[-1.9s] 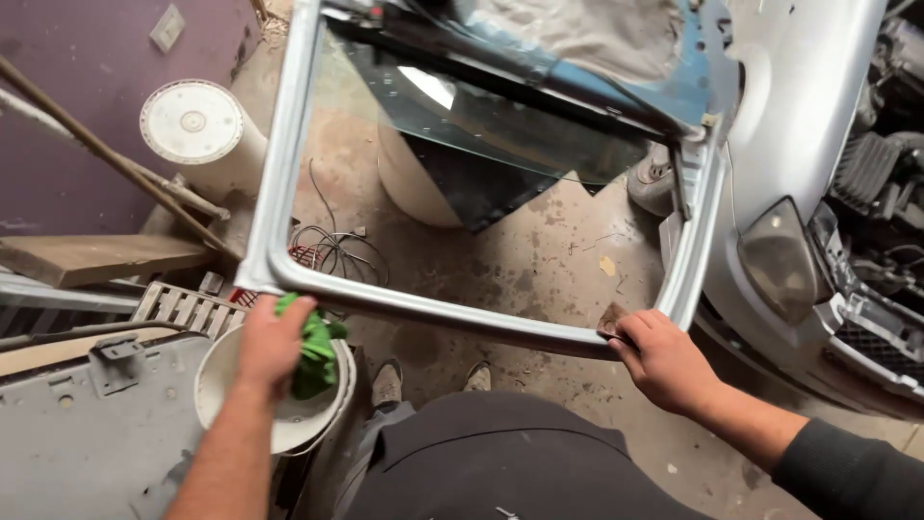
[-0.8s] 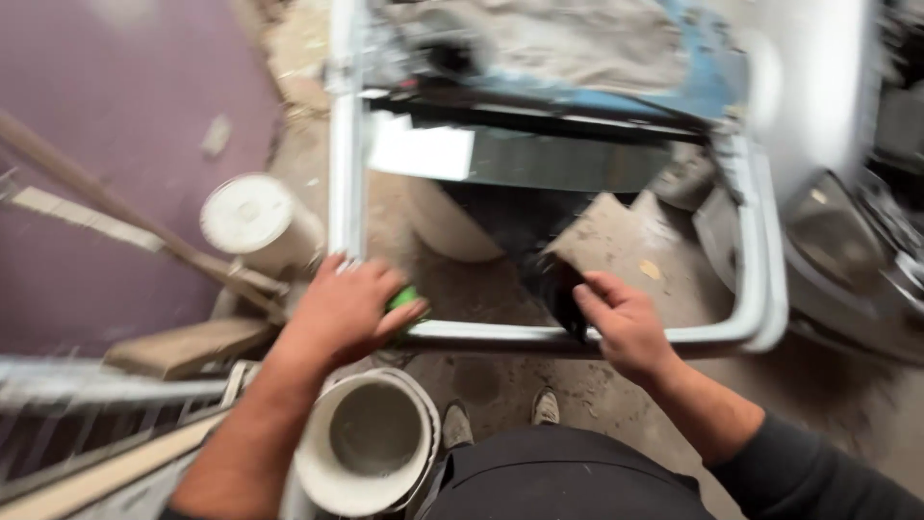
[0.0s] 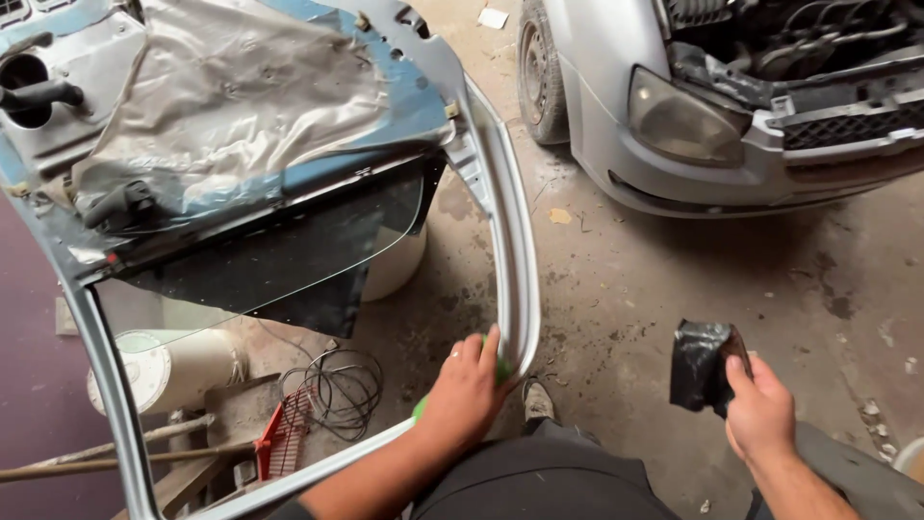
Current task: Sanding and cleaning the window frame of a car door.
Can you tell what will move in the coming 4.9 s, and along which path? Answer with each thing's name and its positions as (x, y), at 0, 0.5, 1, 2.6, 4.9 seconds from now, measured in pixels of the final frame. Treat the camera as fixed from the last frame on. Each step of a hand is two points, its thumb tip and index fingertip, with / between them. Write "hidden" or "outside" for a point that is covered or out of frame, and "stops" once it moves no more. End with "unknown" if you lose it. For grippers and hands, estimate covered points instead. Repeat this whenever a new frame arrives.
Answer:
green cloth: (462, 390) (478, 239) (455, 396) outside outside
dark folded sandpaper sheet: (705, 365) (752, 379) (721, 342) hidden outside
left hand: (508, 377)/(489, 329) (517, 201)/(508, 157) (494, 420)/(519, 399) outside outside
right hand: (739, 364)/(730, 349) (783, 375)/(775, 368) (745, 334)/(739, 331) (626, 283)/(626, 269) outside

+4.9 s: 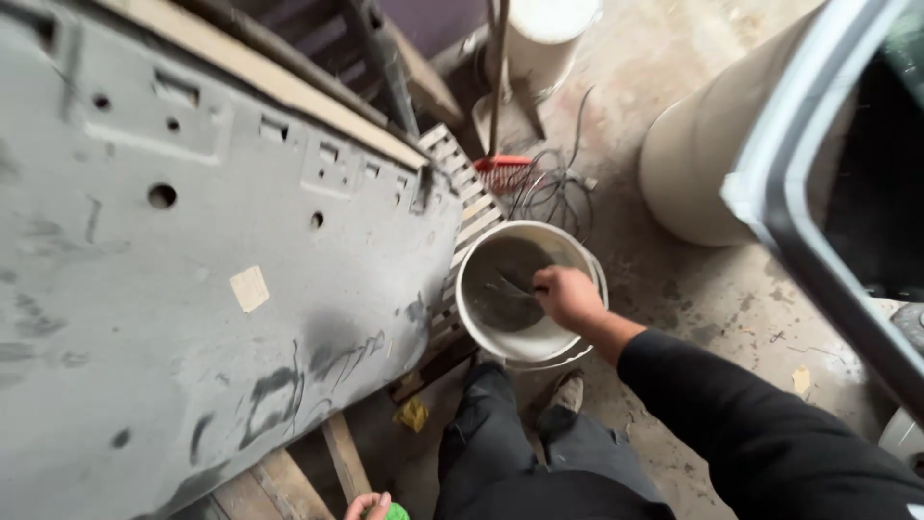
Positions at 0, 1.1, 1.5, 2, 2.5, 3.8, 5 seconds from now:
green cloth: (394, 511) (477, 420) (677, 512) (763, 424) (775, 407) (708, 384) (677, 311)
dark folded sandpaper sheet: (517, 287) outside outside outside outside outside (841, 347)
left hand: (390, 486)/(383, 485) (489, 390)/(497, 390) (713, 449)/(716, 441) (841, 364)/(800, 362) (837, 358)/(794, 359) (779, 336)/(744, 357) (723, 260)/(708, 275)
right hand: (539, 296)/(535, 288) outside outside outside outside outside (830, 340)/(839, 354)

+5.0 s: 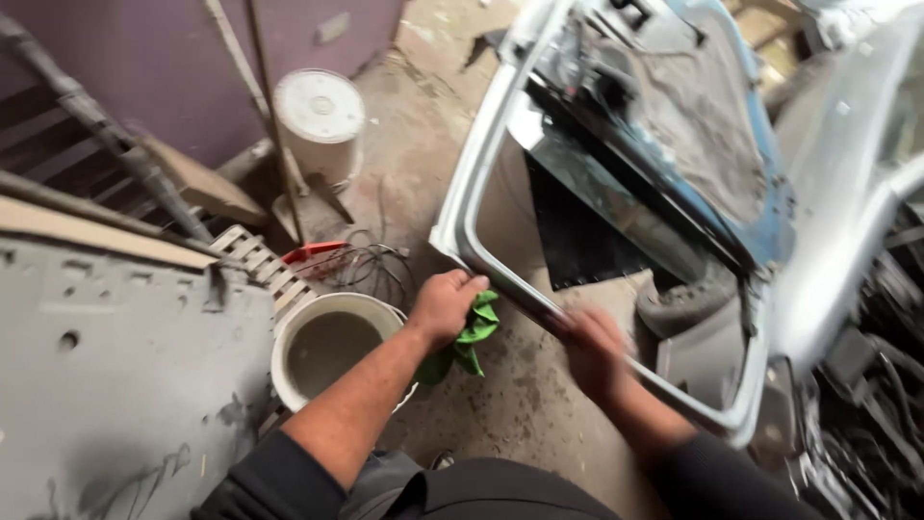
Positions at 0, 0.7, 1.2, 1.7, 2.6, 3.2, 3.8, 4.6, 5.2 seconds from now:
green cloth: (469, 332) (435, 301) (433, 297) (435, 304) (432, 310) stops
dark folded sandpaper sheet: (559, 322) (532, 309) (457, 248) (520, 291) hidden hidden hidden hidden hidden
left hand: (485, 286)/(482, 300) (440, 252)/(444, 267) (439, 252)/(446, 266) (440, 258)/(447, 271) (432, 261)/(440, 274) (439, 261)/(443, 278) (436, 268)/(444, 287) stops
right hand: (552, 320)/(559, 327) (517, 295)/(529, 310) (467, 249)/(477, 259) (516, 293)/(516, 277) (501, 290)/(526, 236) (508, 299)/(534, 238) (551, 336)/(563, 285) (525, 304)/(529, 261) (489, 266)/(498, 221)

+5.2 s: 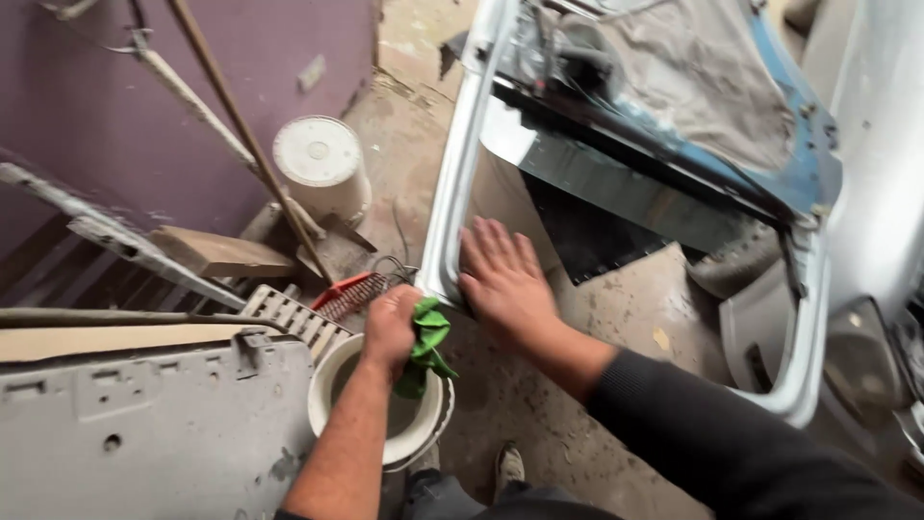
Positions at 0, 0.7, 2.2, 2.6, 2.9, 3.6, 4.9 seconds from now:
right hand: (476, 285)/(474, 238) (467, 277)/(467, 233) (474, 275)/(480, 230) (491, 284)/(493, 241) (457, 273)/(462, 226) (461, 265)/(465, 218) (504, 282)/(511, 238)

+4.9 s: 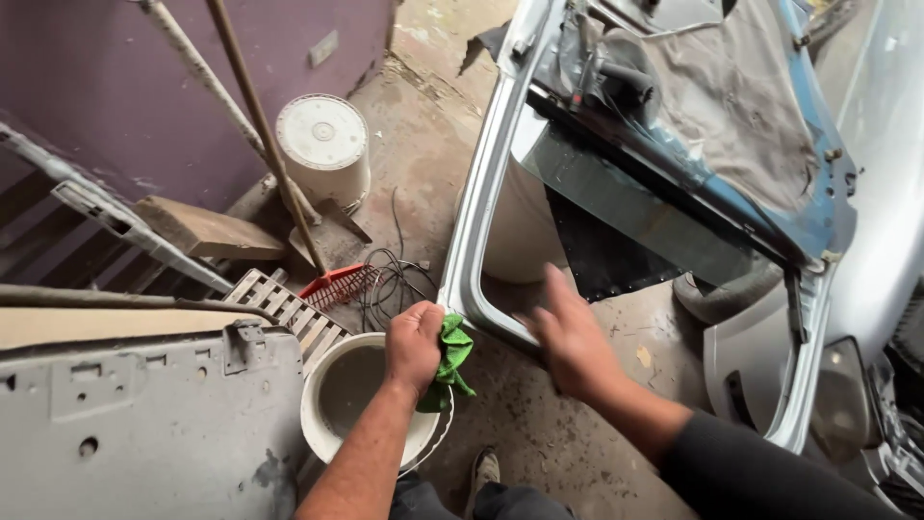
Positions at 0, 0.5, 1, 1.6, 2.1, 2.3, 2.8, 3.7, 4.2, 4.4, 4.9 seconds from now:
green cloth: (452, 357) (443, 359) (524, 316) (685, 413) (626, 367) (625, 390) (517, 349) (680, 433) (800, 451) (804, 450) (796, 479)
dark folded sandpaper sheet: hidden hidden (699, 409) (892, 514) outside outside outside outside outside outside outside
left hand: (438, 314)/(448, 333) (435, 311)/(444, 331) (537, 310)/(521, 293) (725, 426)/(720, 414) (632, 377)/(643, 365) (628, 386)/(633, 385) (511, 355)/(527, 342) (680, 439)/(684, 431) (815, 474)/(835, 464) (821, 464)/(844, 447) (799, 480)/(817, 460)
right hand: (528, 304)/(538, 257) (618, 386)/(622, 332) (700, 418)/(714, 411) (923, 518)/outside outside outside outside outside outside outside outside

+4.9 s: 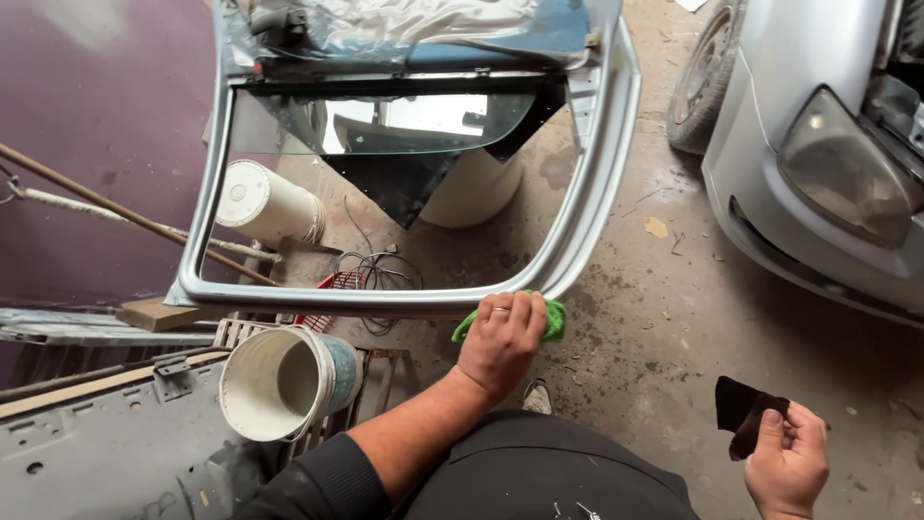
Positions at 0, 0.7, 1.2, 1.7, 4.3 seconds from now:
green cloth: (520, 319) (403, 329) (239, 328) (192, 312) (182, 275)
dark folded sandpaper sheet: (748, 412) (658, 391) (581, 387) (624, 401) (606, 405)
left hand: (534, 318)/(535, 291) (401, 320)/(399, 306) (239, 315)/(228, 309) (172, 304)/(177, 297) (186, 286)/(159, 265)
right hand: (767, 418)/(775, 410) (679, 390)/(684, 382) (594, 381)/(604, 376) (633, 400)/(637, 397) (627, 413)/(636, 405)

